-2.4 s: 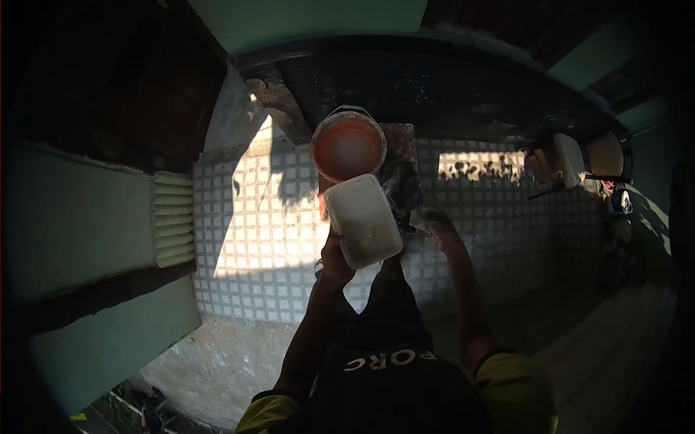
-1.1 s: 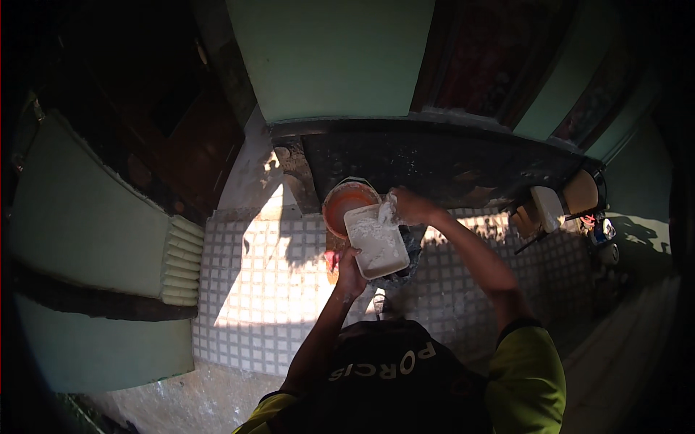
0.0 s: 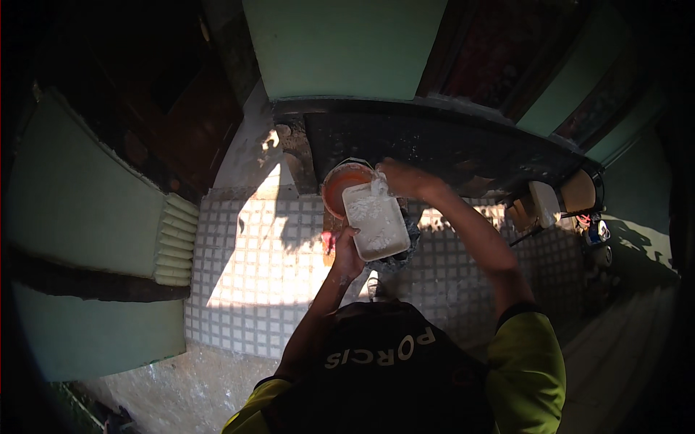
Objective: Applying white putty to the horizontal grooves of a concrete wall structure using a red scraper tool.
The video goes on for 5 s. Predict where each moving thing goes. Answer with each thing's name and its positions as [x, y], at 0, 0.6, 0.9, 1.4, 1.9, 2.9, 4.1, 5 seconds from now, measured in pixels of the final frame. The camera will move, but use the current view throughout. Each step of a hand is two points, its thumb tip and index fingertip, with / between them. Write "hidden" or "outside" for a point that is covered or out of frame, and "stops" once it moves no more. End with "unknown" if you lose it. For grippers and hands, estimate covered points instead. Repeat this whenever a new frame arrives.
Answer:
white rectangular plastic tray: [376, 220] [378, 222] [379, 223] [376, 224] [374, 224] [366, 232] [347, 262] [347, 264]
black plastic bag: [406, 241] [406, 241] [406, 241] [406, 241] [406, 241] [406, 241] [394, 208] [398, 227]
right hand: [383, 189]/[376, 178] [372, 194]/[364, 187] [377, 188]/[371, 183] [379, 208]/[371, 201] [391, 222]/[383, 219] [398, 227]/[390, 206] [405, 236]/[402, 237] [394, 233]/[406, 219]

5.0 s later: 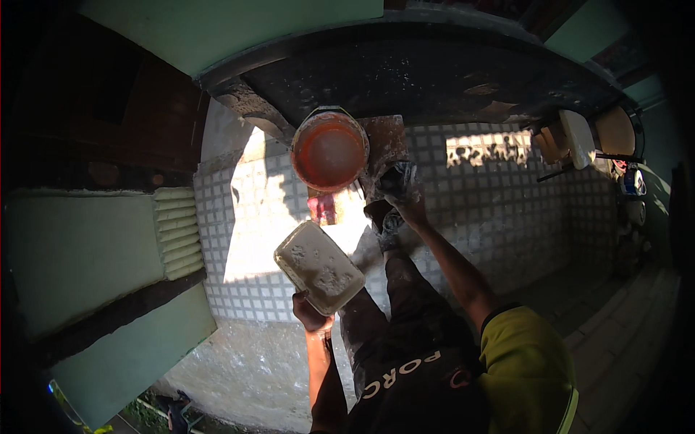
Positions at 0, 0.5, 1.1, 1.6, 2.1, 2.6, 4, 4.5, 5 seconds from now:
white rectangular plastic tray: [319, 268] [315, 272] [324, 271] [323, 271] [323, 272] [327, 272] [343, 265] [353, 246] [351, 242]
black plastic bag: [393, 189] [396, 176] [388, 179] [403, 175] [417, 174] [415, 182] stops
left hand: [299, 293]/[308, 274] [294, 298]/[304, 277] [304, 299]/[312, 277] [304, 298]/[313, 277] [304, 298]/[312, 277] [308, 298]/[316, 277] [324, 295]/[325, 274] [338, 272]/[337, 248] [333, 268]/[337, 241]
right hand: [388, 198]/[403, 177] [392, 194]/[420, 162] [406, 203]/[401, 191] [392, 193]/[398, 188] [381, 208]/[382, 206] [397, 193]/[399, 177] [382, 204]/[382, 203] [386, 211]/[385, 209] [396, 200]/[390, 197]

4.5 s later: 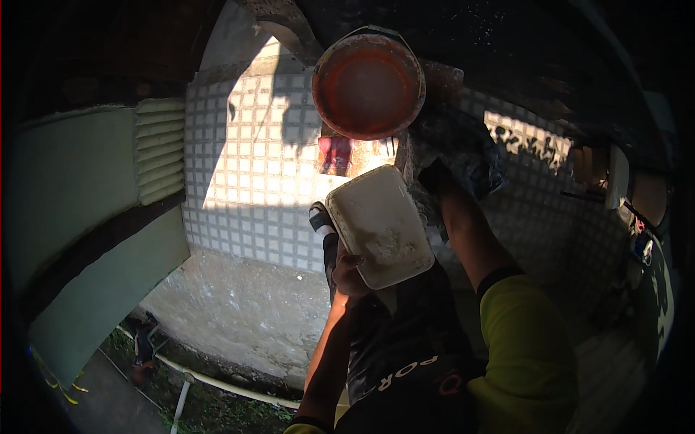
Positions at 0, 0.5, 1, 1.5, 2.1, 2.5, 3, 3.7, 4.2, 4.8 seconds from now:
white rectangular plastic tray: [379, 227] [385, 231] [397, 262] [398, 269] [378, 266] [372, 256] [381, 273] [380, 267] [370, 273] [370, 289]
left hand: [352, 260]/[354, 221] [351, 265]/[364, 222] [351, 289]/[370, 218] [338, 290]/[365, 227] [313, 285]/[340, 210] [315, 278]/[343, 207] [317, 296]/[340, 210] [316, 286]/[347, 217] [307, 289]/[337, 225] [307, 311]/[332, 234]
right hand: [414, 174]/[412, 170] [437, 171]/[430, 163] [491, 210]/[486, 185] [459, 205]/[478, 153] [427, 230]/[433, 173] [426, 255]/[416, 186] [365, 237]/[351, 158] [376, 301]/[358, 244] [378, 313]/[358, 269] [419, 290]/[410, 233]

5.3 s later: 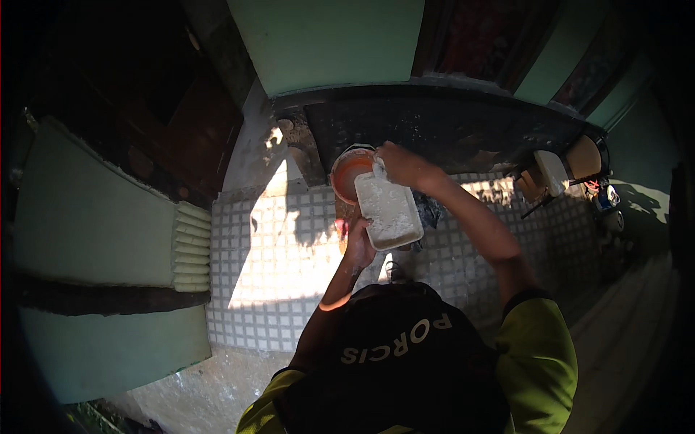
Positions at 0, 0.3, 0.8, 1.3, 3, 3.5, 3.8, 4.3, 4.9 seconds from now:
white rectangular plastic tray: [389, 209] [387, 210] [384, 207] [379, 210] [338, 258] [370, 220] [372, 216] [355, 212] [354, 207]
left hand: [368, 222]/[366, 195] [368, 221]/[373, 200] [361, 220]/[367, 200] [356, 224]/[364, 206] [326, 273]/[326, 262] [349, 236]/[354, 217] [350, 227]/[355, 204] [333, 228]/[342, 208] [334, 227]/[339, 202]
right hand: [383, 170]/[377, 160] [374, 184]/[362, 169] [395, 191]/[382, 179] [398, 193]/[387, 177] [384, 249]/[386, 248] [411, 196]/[410, 188] [369, 182]/[365, 169] [363, 207]/[351, 196] [378, 213]/[364, 201]

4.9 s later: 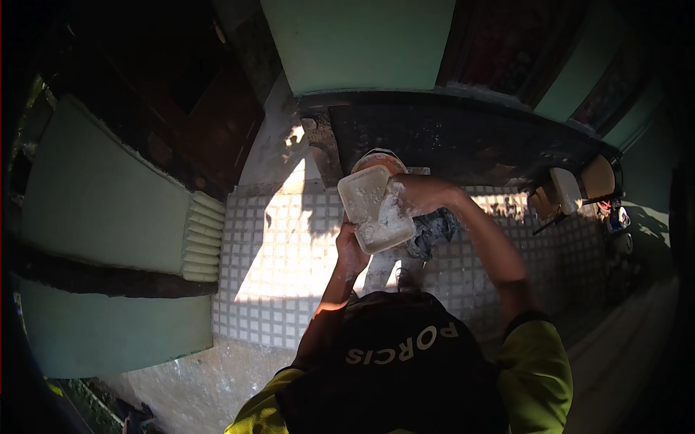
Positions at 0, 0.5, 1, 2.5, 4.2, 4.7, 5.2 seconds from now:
white rectangular plastic tray: [376, 209] [381, 209] [385, 209] [341, 283] [314, 333] [305, 337] [259, 391]
black plastic bag: [432, 230] [432, 230] [432, 230] [410, 237] [424, 227] stops
red scraper: [355, 228] [355, 228] [355, 228] [355, 228] [352, 239] [376, 255] [305, 287]
left hand: [355, 227]/[361, 203] [359, 225]/[364, 200] [362, 224]/[365, 197] [331, 292]/[337, 273] [305, 353]/[304, 341] [308, 360]/[310, 350] [282, 411]/[258, 390]
right hand: [399, 216]/[386, 203] [397, 214]/[386, 193] [396, 226]/[384, 211] [421, 251]/[422, 250] [356, 256]/[368, 249] [395, 249]/[399, 244] [322, 251]/[324, 248]

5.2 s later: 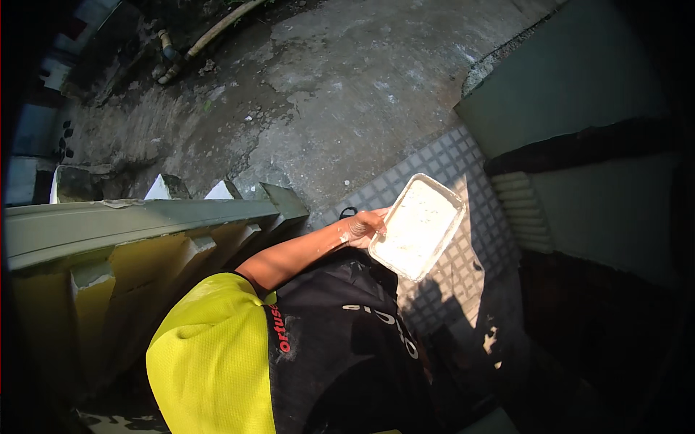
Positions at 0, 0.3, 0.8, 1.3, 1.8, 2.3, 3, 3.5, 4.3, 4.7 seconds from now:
white rectangular plastic tray: [418, 227] [392, 146] [365, 71] [258, 66] [187, 83] [139, 99] [104, 155] [95, 169] [94, 184] [89, 193]
red scraper: [425, 290] [446, 244] [420, 71] [349, 49] [293, 35] [120, 63] [44, 129] [34, 150] [36, 171] [37, 179]
left hand: [379, 230]/[416, 213] [357, 146]/[393, 140] [333, 81]/[355, 67] [238, 88]/[250, 65] [179, 106]/[184, 86] [135, 113]/[132, 106] [107, 165]/[103, 167] [99, 167]/[96, 181] [96, 182]/[95, 196] [91, 189]/[90, 205]
right hand: [424, 307]/[424, 309] [455, 246]/[456, 246] [433, 79]/[431, 75] [366, 53]/[366, 50] [305, 40]/[303, 40] [143, 63]/[142, 66] [82, 146]/[79, 156] [74, 172]/[73, 182] [79, 186]/[79, 194] [78, 191]/[77, 201]

